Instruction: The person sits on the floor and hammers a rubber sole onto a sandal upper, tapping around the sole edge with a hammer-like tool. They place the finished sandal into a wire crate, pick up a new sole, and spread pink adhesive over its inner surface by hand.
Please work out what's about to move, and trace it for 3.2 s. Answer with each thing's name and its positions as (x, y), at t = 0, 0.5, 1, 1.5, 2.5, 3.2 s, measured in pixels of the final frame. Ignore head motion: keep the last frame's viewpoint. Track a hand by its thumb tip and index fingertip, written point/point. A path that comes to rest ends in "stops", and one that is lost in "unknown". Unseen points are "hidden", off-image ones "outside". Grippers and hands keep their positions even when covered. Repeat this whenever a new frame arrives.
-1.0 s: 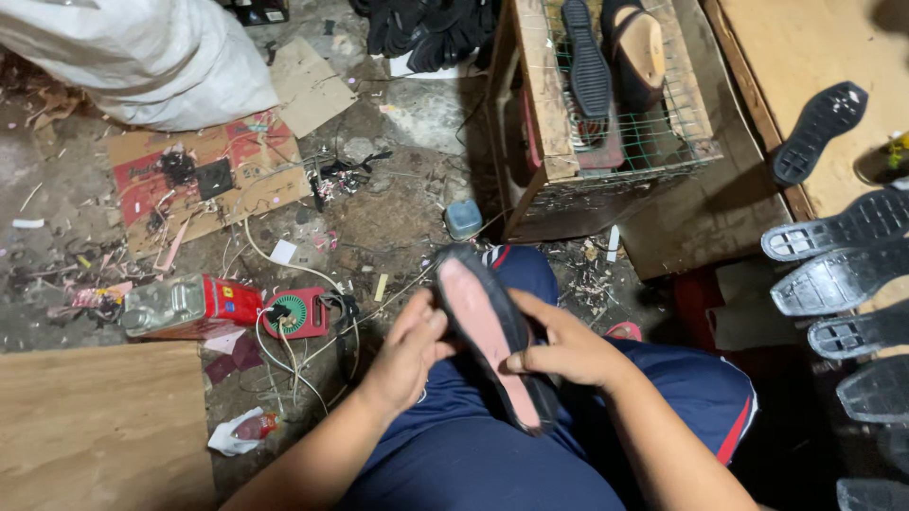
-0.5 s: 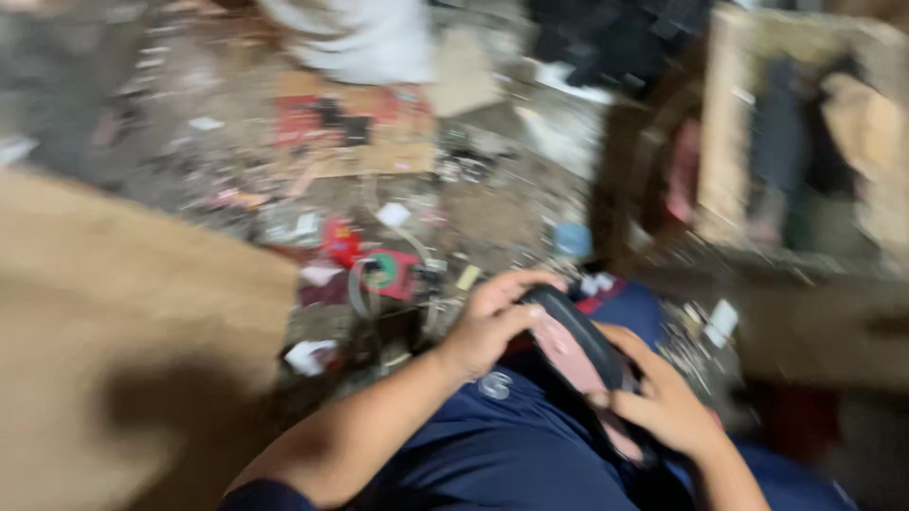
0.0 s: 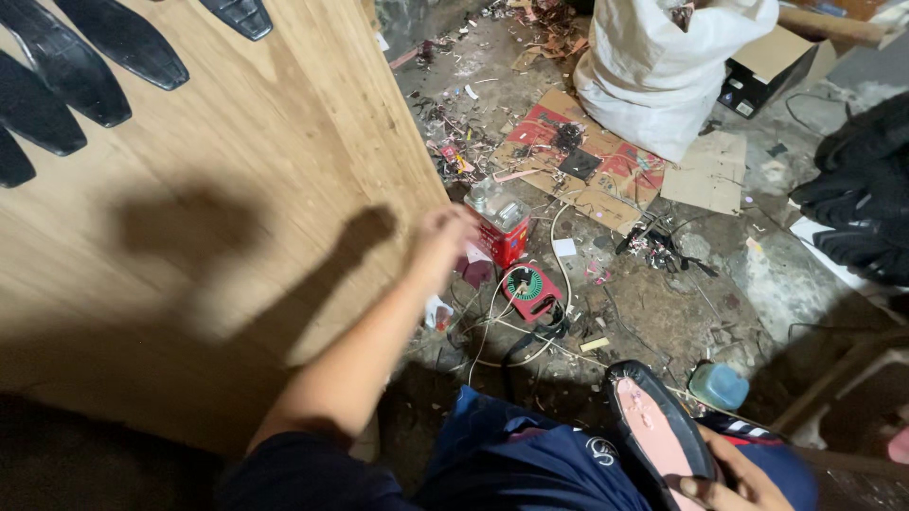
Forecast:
black sandal upper with pink underside: (660, 437) (630, 444) (637, 437) (633, 433) outside outside
black rubber sole: hidden hidden hidden hidden (623, 272) (770, 378)
left hand: (468, 222)/(470, 218) (292, 119)/(310, 122) outside outside (618, 280)/(641, 234) (761, 346)/(793, 339)
right hand: (685, 480)/(679, 423) (650, 453)/(652, 401) (642, 440)/(651, 396) (638, 444)/(650, 403) outside outside

